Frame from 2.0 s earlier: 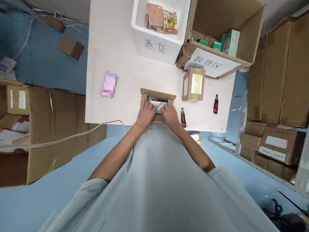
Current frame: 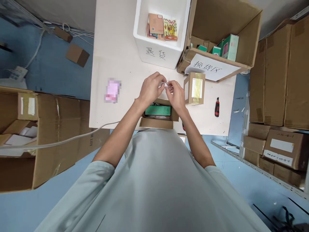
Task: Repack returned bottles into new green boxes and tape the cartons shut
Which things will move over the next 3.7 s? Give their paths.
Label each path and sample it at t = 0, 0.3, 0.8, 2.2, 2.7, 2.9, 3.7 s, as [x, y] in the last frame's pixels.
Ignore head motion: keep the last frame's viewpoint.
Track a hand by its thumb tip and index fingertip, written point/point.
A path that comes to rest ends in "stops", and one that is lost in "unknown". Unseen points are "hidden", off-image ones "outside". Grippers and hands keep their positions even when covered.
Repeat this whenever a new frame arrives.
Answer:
white plastic packing wrap: [165, 85] [162, 92] [160, 97] [160, 97] [160, 97] [160, 97] [155, 97]
green bottle box with pink picture: [158, 111] [158, 111] [159, 111] [202, 120] [202, 120] [200, 119] [197, 119]
left hand: [162, 85]/[165, 83] [158, 89]/[162, 86] [156, 114]/[159, 109] [195, 116]/[201, 115] [194, 125]/[198, 125] [190, 117]/[195, 113] [151, 103]/[151, 95]
right hand: [165, 86]/[164, 84] [165, 91]/[163, 87] [166, 114]/[163, 111] [199, 126]/[204, 116] [196, 125]/[201, 123] [192, 120]/[195, 116] [161, 101]/[159, 94]

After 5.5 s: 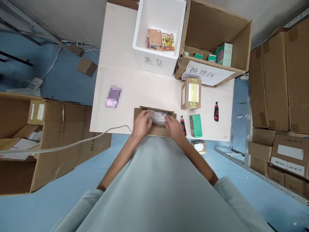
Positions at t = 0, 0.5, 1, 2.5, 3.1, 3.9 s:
small open brown cardboard carton: [156, 122] [157, 117] [155, 84] [154, 87] stops
white plastic packing wrap: [158, 118] [159, 114] [158, 87] [154, 88] stops
green bottle box with pink picture: [196, 126] [196, 126] [196, 126] [161, 123] [150, 114] [163, 121]
right hand: [167, 122]/[165, 118] [171, 115]/[169, 115] [166, 83]/[169, 82] [163, 135]/[159, 132] [143, 130]/[159, 119] [164, 137]/[166, 127]

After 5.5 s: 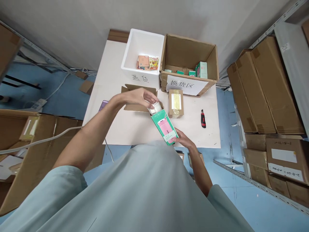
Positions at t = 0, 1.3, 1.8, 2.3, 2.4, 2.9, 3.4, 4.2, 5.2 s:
green bottle box with pink picture: [164, 126] [177, 133] stops
cream-white bottle with steel end: [155, 108] [170, 119] [170, 118] [167, 114] [167, 114] [168, 112] [168, 115] [166, 118] [169, 119]
left hand: [152, 107]/[157, 102] [169, 106]/[169, 100] [164, 105]/[167, 98] [164, 103]/[163, 95] [164, 102]/[162, 95] [160, 93]/[161, 97] [164, 98]/[163, 95] [163, 101]/[161, 101] [164, 107]/[165, 101]

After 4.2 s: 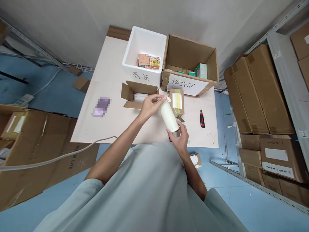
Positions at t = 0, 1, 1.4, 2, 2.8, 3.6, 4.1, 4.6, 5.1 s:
green bottle box with pink picture: [182, 124] [182, 124] [182, 124] [179, 131] [171, 133] [173, 126] [172, 128] [170, 128] [168, 128]
cream-white bottle with steel end: [169, 115] [173, 116] [165, 119] [159, 118] [159, 111] [159, 105] [163, 110] stops
left hand: [168, 98]/[165, 99] [170, 103]/[169, 98] [165, 103]/[163, 101] [154, 105]/[152, 102] [160, 104]/[152, 98] [168, 110]/[157, 98] [163, 103]/[153, 96] [165, 108]/[154, 96] [166, 106]/[157, 98]
right hand: [168, 129]/[174, 121] [178, 126]/[168, 128] [173, 128]/[168, 127] [176, 132]/[185, 124] [170, 140]/[174, 123] [171, 135]/[175, 119] [168, 135]/[173, 119] [167, 135]/[174, 118] [165, 134]/[175, 116]

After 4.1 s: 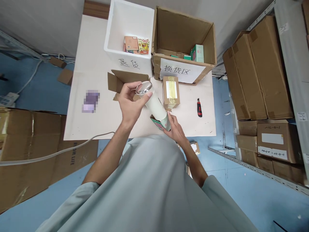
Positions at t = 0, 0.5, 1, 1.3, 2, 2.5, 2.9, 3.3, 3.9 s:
left hand: [152, 94]/[140, 85] [154, 99]/[140, 86] [155, 96]/[146, 87] [162, 106]/[155, 99] [158, 107]/[154, 104] [151, 111]/[154, 120] [159, 122]/[163, 122] [165, 130]/[163, 121] [165, 123]/[166, 108]
right hand: [164, 127]/[167, 110] [162, 127]/[168, 109] [160, 127]/[169, 107] [159, 121]/[173, 103] [156, 121]/[163, 106] [167, 111]/[164, 105] [169, 109]/[165, 106] [169, 109]/[173, 100] [165, 112]/[166, 103]

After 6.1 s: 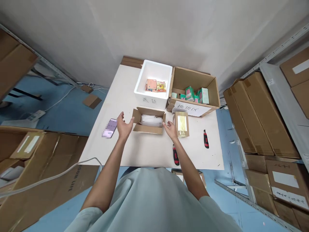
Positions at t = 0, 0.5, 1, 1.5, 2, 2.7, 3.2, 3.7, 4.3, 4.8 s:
small open brown cardboard carton: [149, 121] [147, 129] [181, 171] outside hidden hidden hidden hidden hidden hidden
white plastic packing wrap: [152, 121] [150, 128] [181, 169] outside hidden hidden hidden hidden hidden hidden
left hand: [134, 117]/[124, 112] [136, 125]/[136, 122] [171, 152]/[173, 150] [222, 212]/[225, 206] [191, 181]/[193, 180] [103, 146]/[104, 145] [101, 141]/[100, 137] [101, 141]/[103, 139] [100, 138]/[103, 136] [99, 138]/[102, 137]
right hand: [162, 122]/[165, 123] [160, 131]/[161, 139] [198, 202]/[192, 194] outside [205, 214]/[199, 205] [121, 148]/[123, 148] [111, 140]/[110, 137] [112, 142]/[112, 136] [114, 138]/[113, 133] [115, 129]/[110, 122]

